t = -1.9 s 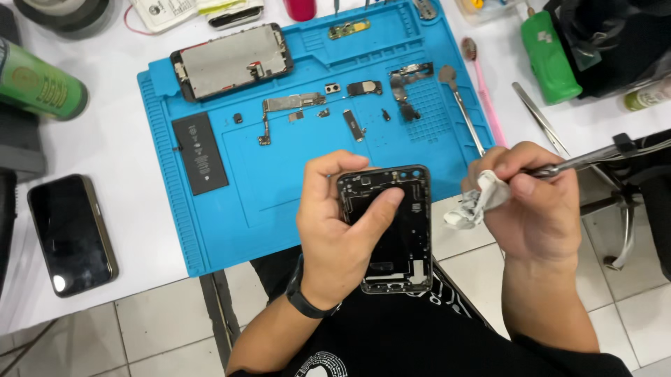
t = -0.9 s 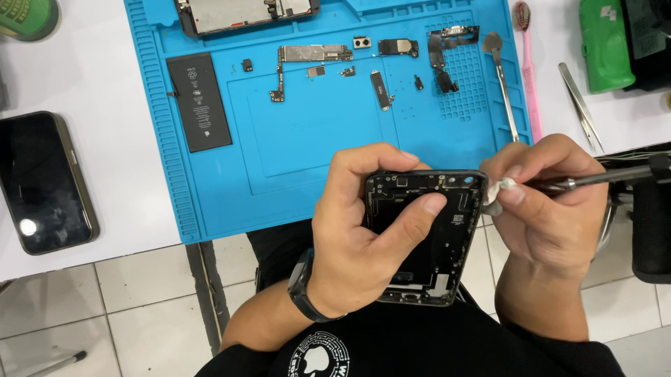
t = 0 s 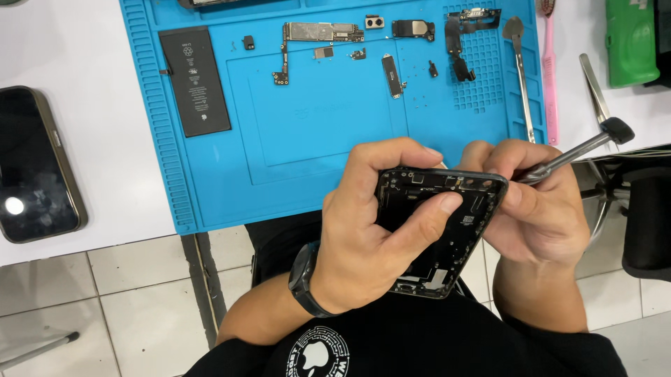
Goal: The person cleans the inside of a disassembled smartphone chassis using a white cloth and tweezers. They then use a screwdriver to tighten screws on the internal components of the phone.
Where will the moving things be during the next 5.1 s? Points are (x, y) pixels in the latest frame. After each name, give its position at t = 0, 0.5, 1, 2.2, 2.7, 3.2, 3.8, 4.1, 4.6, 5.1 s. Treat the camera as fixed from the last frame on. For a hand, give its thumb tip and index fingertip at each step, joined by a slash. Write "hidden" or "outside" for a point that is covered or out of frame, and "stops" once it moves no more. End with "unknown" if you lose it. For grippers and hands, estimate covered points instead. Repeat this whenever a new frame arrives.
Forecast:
black smartphone chassis: (433, 230) (385, 216) (402, 218) (442, 222) (457, 219) (458, 219) (474, 179) (463, 159) (459, 163) (459, 165)
crumpled white cloth: (486, 184) (468, 179) (492, 180) (477, 220) (491, 219) (491, 217) (523, 187) (519, 162) (516, 167) (513, 181)
silver precision screwdriver with black cap: (563, 160) (580, 149) (591, 174) (576, 86) (568, 93) stops
metal tweezers: (596, 92) (596, 92) (596, 92) (596, 92) (621, 93) outside outside (648, 196) (635, 197) (637, 197)
left hand: (451, 200)/(424, 160) (380, 167)/(371, 164) (406, 188)/(403, 167) (464, 209)/(461, 204) (480, 207)/(475, 201) (476, 203)/(476, 196) (501, 166)/(506, 157) (487, 156)/(498, 143) (479, 162)/(495, 154) (479, 161)/(495, 146)
right hand: (504, 188)/(492, 190) (501, 171)/(505, 160) (517, 178)/(533, 172) (574, 93)/(581, 77) (609, 118)/(615, 93) (657, 152)/(661, 152) (656, 194)/(636, 174) (606, 197)/(600, 175) (596, 195)/(585, 175) (598, 198)/(597, 183)

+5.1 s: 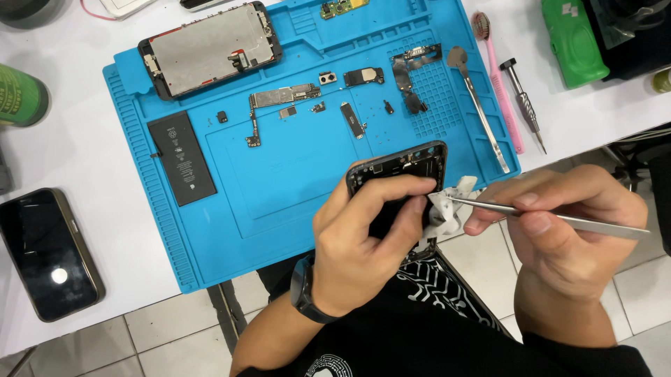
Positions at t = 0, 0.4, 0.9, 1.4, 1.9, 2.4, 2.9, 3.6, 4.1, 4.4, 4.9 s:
black smartphone chassis: (397, 204) (410, 214) (385, 205) (383, 219) (379, 226) (373, 228) (384, 232) stops
crumpled white cloth: (447, 213) (444, 239) (428, 222) (418, 236) (413, 245) (407, 246) (411, 252) (404, 253) stops
metal tweezers: (547, 217) (531, 215) (503, 196) (488, 200) (478, 213) (461, 220) (465, 228) (468, 222) (451, 220) (449, 219) (452, 226)
left hand: (415, 197)/(423, 184) (440, 216)/(441, 203) (411, 200)/(409, 187) (407, 215)/(406, 204) (403, 222)/(403, 211) (397, 225)/(394, 214) (402, 228)/(408, 216) (403, 229)/(401, 211) (400, 227)/(401, 212) (401, 227)/(402, 212) (397, 235)/(404, 219)
right hand: (529, 217)/(528, 202) (522, 214)/(515, 203) (516, 217)/(564, 185) (515, 196)/(501, 181) (500, 210)/(485, 191) (477, 229)/(467, 205) (486, 223)/(460, 212) (491, 234)/(480, 204) (472, 228)/(460, 211) (463, 231)/(452, 209) (461, 238)/(443, 210)

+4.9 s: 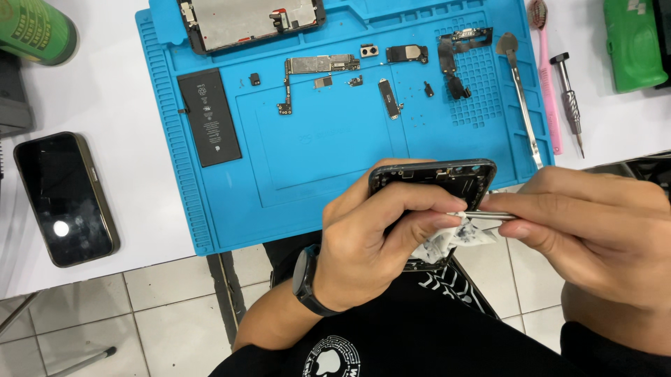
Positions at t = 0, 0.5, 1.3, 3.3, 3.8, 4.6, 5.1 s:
black smartphone chassis: (426, 214) (426, 216) (378, 202) (253, 229) (196, 236) (200, 214) (158, 211)
crumpled white cloth: (452, 237) (449, 237) (415, 226) hidden outside outside outside
metal tweezers: (498, 216) (500, 228) (507, 196) hidden hidden outside outside
left hand: (446, 217)/(454, 202) (450, 223)/(453, 206) (424, 225)/(396, 209) (248, 208)/(252, 185) (182, 211)/(151, 158) (183, 181)/(178, 155) (136, 188)/(124, 126)
right hand: (505, 230)/(487, 199) (524, 220)/(485, 216) (484, 210)/(482, 195) unknown

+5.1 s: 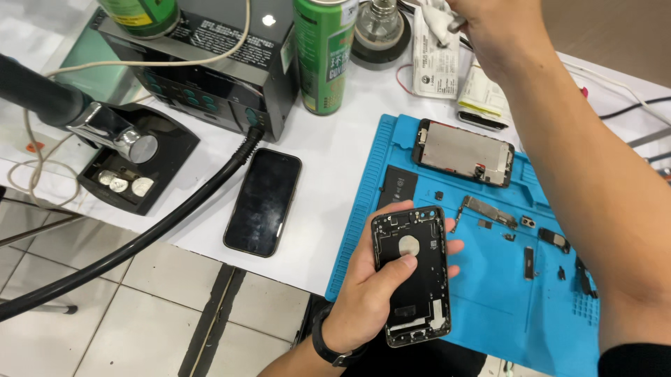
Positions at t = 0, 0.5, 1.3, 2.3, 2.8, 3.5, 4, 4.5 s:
black smartphone chassis: (412, 276) (504, 375) outside outside outside stops
crumpled white cloth: (440, 23) (632, 376) outside outside outside outside outside outside
metal tweezers: (457, 23) outside outside outside outside outside outside outside
left hand: (417, 257)/(415, 209) outside/(525, 276) outside/(571, 352) outside/(570, 358) outside/(569, 358) outside/(565, 355) outside/(572, 361) outside/(570, 359)
right hand: outside (664, 366)/(660, 345) outside outside outside outside outside outside

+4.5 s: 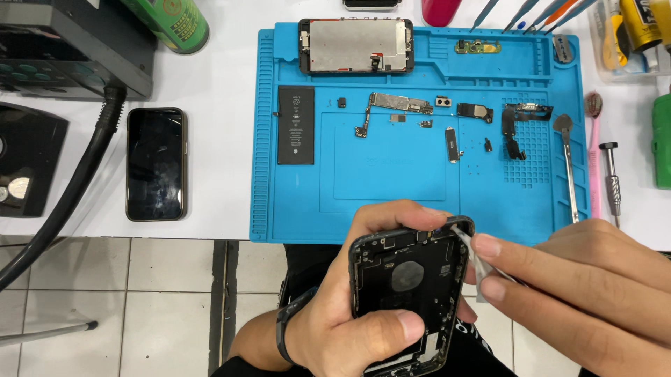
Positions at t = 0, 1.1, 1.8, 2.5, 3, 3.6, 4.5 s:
black smartphone chassis: (407, 298) (410, 297) (412, 294) (409, 292) (437, 278) (414, 256) (411, 248)
crumpled white cloth: (481, 268) (524, 284) (520, 279) (495, 268) (609, 282) (557, 282) (533, 275)
metal tweezers: (514, 279) (572, 260) (570, 270) (504, 249) (621, 245) (621, 285) (603, 286)
left hand: (415, 318)/(432, 221) (419, 306)/(455, 212) (418, 279)/(451, 228) (415, 279)/(441, 234) (456, 320)/(443, 233) (506, 253)/(499, 246) (505, 251)/(496, 238)
right hand: outside/(478, 280) (539, 261)/(506, 243) (554, 286)/(499, 235) (573, 325)/(511, 247) (630, 243)/(603, 241) (612, 289)/(599, 264) (585, 296)/(533, 254)

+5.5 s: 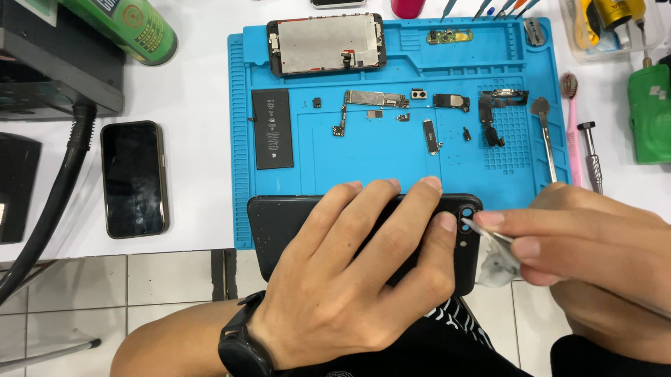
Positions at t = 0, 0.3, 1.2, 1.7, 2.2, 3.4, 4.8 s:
black smartphone chassis: (365, 246) (363, 242) (366, 242) (366, 246) (363, 242) (363, 241) (375, 266)
crumpled white cloth: (495, 260) (498, 255) (491, 254) (489, 252) (487, 254) (489, 267) (578, 232)
metal tweezers: (566, 269) (563, 262) (560, 263) (561, 263) (558, 267) (548, 270) (591, 195)
left hand: (448, 237)/(443, 228) (444, 236)/(441, 223) (436, 236)/(440, 222) (437, 238)/(441, 225) (436, 235)/(441, 222) (430, 229)/(436, 222) (303, 238)/(406, 216)
right hand: (566, 288)/(522, 240) (540, 266)/(518, 233) (523, 258)/(502, 232) (534, 270)/(499, 235) (526, 260)/(492, 239) (535, 281)/(495, 246) (617, 203)/(599, 191)

